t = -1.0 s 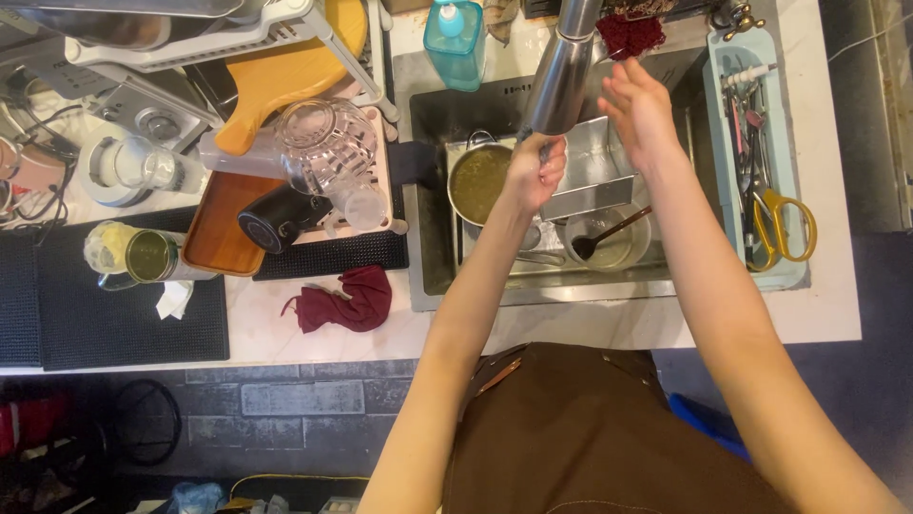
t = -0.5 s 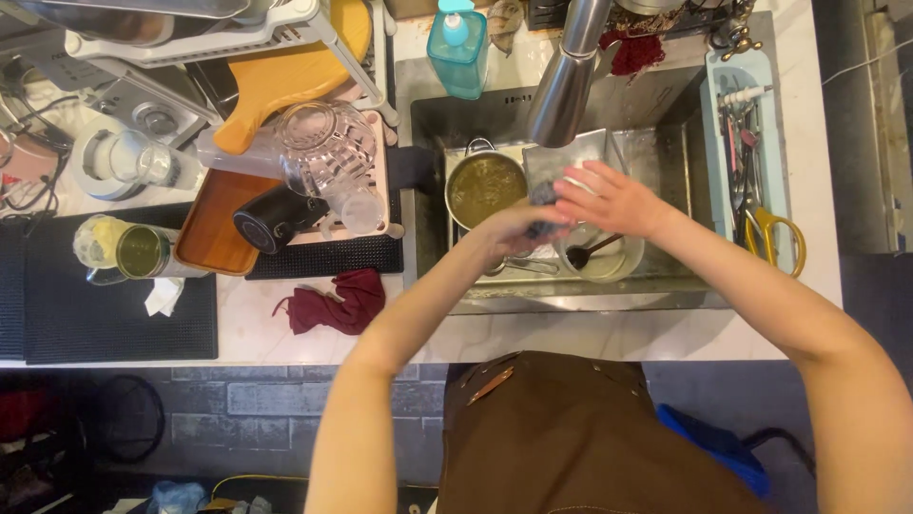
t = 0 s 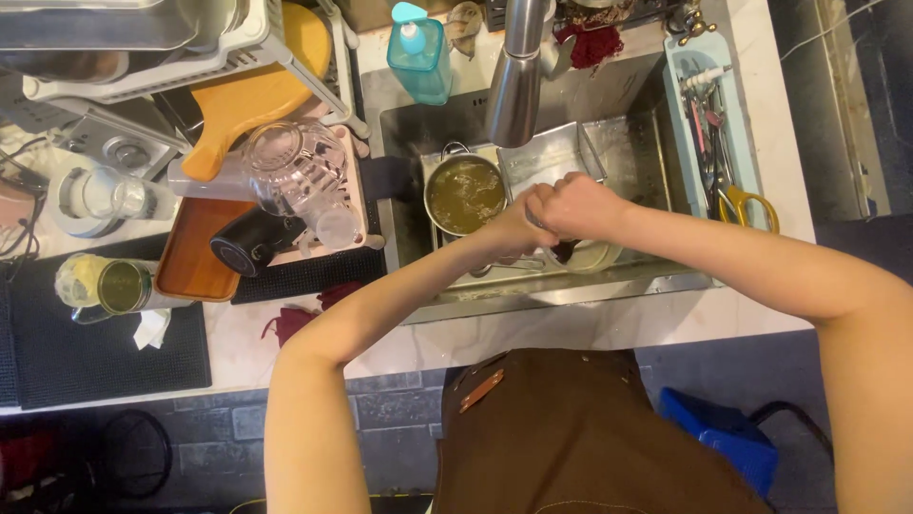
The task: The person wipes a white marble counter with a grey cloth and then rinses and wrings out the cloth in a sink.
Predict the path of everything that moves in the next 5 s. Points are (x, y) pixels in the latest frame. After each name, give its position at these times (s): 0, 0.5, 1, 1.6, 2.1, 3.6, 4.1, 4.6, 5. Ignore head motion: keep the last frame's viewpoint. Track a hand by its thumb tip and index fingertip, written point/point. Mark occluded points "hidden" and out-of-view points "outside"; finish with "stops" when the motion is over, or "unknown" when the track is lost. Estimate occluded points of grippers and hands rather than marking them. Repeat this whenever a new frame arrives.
grey cloth: (535, 217) (519, 226) hidden hidden hidden outside outside outside outside
left hand: (557, 240)/(548, 204) (548, 218)/(543, 224) (546, 276)/(525, 279) (543, 177)/(539, 162) (543, 206)/(545, 201) outside outside outside outside
right hand: (551, 217)/(542, 199) (547, 220)/(524, 209) (536, 255)/(503, 246) (545, 173)/(547, 169) (554, 230)/(552, 231) outside outside outside outside

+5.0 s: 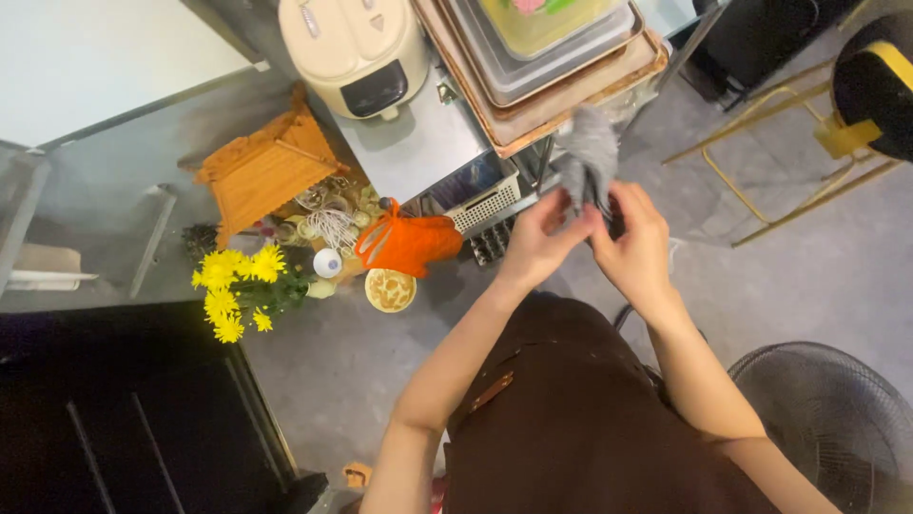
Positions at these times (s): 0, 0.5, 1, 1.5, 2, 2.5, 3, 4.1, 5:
grey cloth: (586, 161) (588, 218) (575, 217) (529, 162) (540, 155) (519, 153) outside hidden hidden
left hand: (585, 215)/(587, 193) (528, 199)/(570, 193) (495, 221)/(522, 213) (509, 152)/(513, 136) (502, 153)/(499, 97) (485, 154)/(509, 96) outside outside outside
right hand: (593, 212)/(602, 193) (662, 177)/(646, 166) (664, 192)/(645, 195) (619, 107)/(577, 93) (587, 173)/(578, 162) (585, 147)/(550, 145) (676, 191)/(680, 171) outside outside

